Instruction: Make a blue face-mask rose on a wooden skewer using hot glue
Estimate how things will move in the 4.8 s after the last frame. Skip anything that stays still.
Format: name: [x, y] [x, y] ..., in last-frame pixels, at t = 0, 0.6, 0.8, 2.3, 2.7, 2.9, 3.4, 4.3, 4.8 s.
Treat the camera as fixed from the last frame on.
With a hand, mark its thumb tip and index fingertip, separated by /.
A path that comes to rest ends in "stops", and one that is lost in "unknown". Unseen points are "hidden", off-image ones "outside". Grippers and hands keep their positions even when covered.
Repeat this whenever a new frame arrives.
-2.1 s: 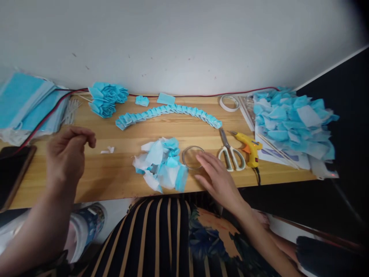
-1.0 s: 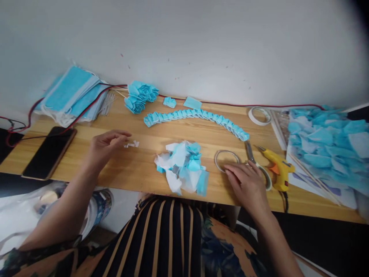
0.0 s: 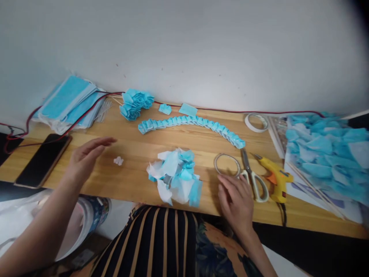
left hand: [107, 144]/[113, 140] [130, 123]/[137, 126] [118, 117]/[125, 117] [130, 124]/[136, 123] [138, 123]/[142, 119] [139, 124]/[145, 122] [152, 119]/[156, 120] [172, 112]/[174, 114] [180, 110]/[181, 114]
right hand: [220, 185]/[215, 177] [231, 168]/[223, 160] [221, 125]/[214, 123] [217, 125]/[207, 117] [222, 188]/[215, 181] [221, 191]/[214, 186] [220, 191]/[212, 186] [221, 192]/[213, 186] [222, 191]/[215, 185]

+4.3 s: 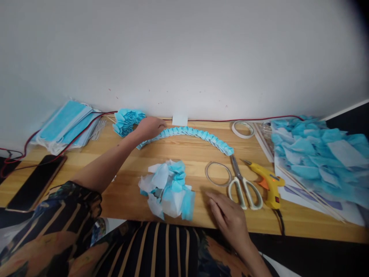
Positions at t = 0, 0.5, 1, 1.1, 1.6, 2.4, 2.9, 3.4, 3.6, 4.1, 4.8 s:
left hand: [161, 126]/[165, 128] [169, 124]/[171, 127] [177, 123]/[180, 125] [180, 124]/[182, 127] [192, 124]/[193, 128] [203, 130]/[202, 134] [213, 134]/[212, 138] [226, 140]/[224, 145] [227, 137]/[228, 140] [200, 157]/[203, 154] [155, 214]/[160, 172]
right hand: [212, 201]/[204, 196] [213, 201]/[206, 195] [212, 201]/[207, 195] [213, 201]/[207, 195] [212, 201]/[207, 196] [214, 202]/[208, 196] [215, 202]/[208, 196] [214, 202]/[207, 196] [214, 203]/[207, 197] [212, 202]/[205, 196] [187, 214]/[193, 183]

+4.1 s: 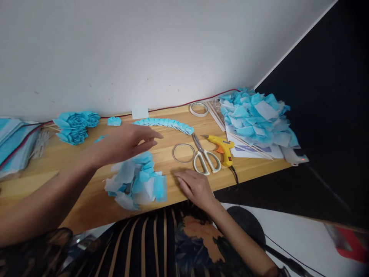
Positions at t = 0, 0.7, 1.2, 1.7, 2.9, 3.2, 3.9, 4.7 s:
small heap of blue and white mask scraps: [136, 182] [139, 180] [149, 174] [148, 184] [149, 190] [152, 192] stops
left hand: [155, 141]/[161, 139] [129, 208]/[123, 168] [142, 183]/[144, 159] [139, 197]/[140, 170] [115, 179]/[120, 164] [94, 168]/[93, 162] [108, 147]/[105, 132] [116, 145]/[120, 129]
right hand: [179, 178]/[173, 175] [163, 197]/[157, 166] [157, 191]/[144, 157] [157, 192]/[142, 170] [155, 209]/[144, 170] [185, 172]/[180, 145] [180, 131]/[177, 117] [207, 134]/[203, 126]

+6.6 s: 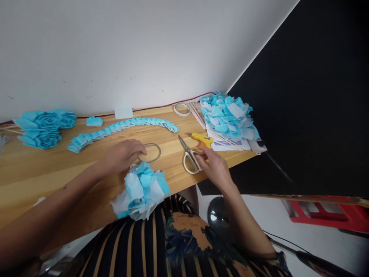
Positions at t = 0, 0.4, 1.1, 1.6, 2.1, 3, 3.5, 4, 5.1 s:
yellow hot glue gun: [204, 140] [204, 140] [204, 140] [204, 140] [204, 140] [209, 142] [252, 141] [230, 145] [213, 144]
thin, nearly empty tape ring: [149, 152] [149, 152] [149, 152] [149, 152] [149, 152] [149, 152] [149, 152] [152, 143] [153, 142]
wooden skewer: [227, 142] [227, 142] [227, 139] [226, 138] [214, 131] [216, 142] [218, 152] [212, 149] [151, 134]
left hand: [139, 150]/[145, 155] [136, 153]/[137, 159] [132, 156]/[134, 159] [132, 155]/[135, 158] [131, 156]/[135, 161] [130, 156]/[136, 160] [137, 158]/[141, 158] [154, 145]/[158, 143] [131, 140]/[128, 141]
right hand: [198, 155]/[197, 149] [234, 149]/[231, 150] [231, 140]/[233, 141] [235, 139]/[236, 142] [221, 135]/[218, 138] [214, 150]/[215, 144] [230, 157]/[234, 151] [223, 155]/[224, 153] [219, 147]/[216, 154]

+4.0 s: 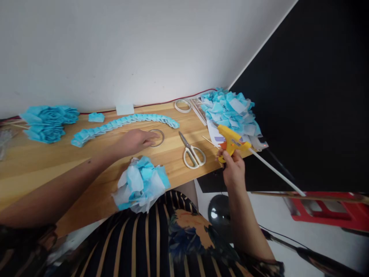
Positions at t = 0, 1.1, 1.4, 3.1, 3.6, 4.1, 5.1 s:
white-handled scissors: [191, 151] [191, 151] [191, 151] [191, 151] [191, 151] [188, 150] [199, 153]
yellow hot glue gun: [231, 139] [214, 140] hidden [204, 138] stops
thin, nearly empty tape ring: [153, 138] [154, 137] [154, 137] [184, 105] stops
wooden skewer: [212, 144] [152, 130] [159, 138] [110, 116] [81, 100] [89, 112] [100, 128]
left hand: [155, 140]/[159, 138] [132, 135]/[130, 136] [132, 137]/[132, 137] [105, 128]/[114, 136] [79, 120]/[94, 130] unknown
right hand: [223, 150]/[224, 148] [220, 143]/[217, 150] [202, 137]/[196, 131] [186, 108]/[185, 111] [170, 114]/[167, 111] [192, 155]/[190, 144] [170, 125]/[168, 110]

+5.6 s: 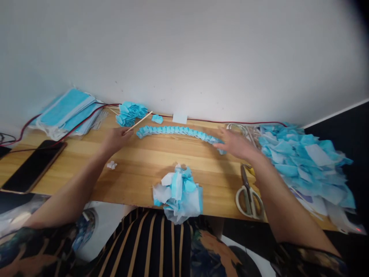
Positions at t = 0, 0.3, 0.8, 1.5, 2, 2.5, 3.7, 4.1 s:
pleated blue mask petal strip: [180, 130] [180, 130] [180, 128] [180, 128] [193, 143] [187, 124] [173, 127] [185, 134]
wooden skewer: [148, 126] [143, 125] [146, 125] [146, 116] [176, 102] [184, 76] [149, 95] [192, 129]

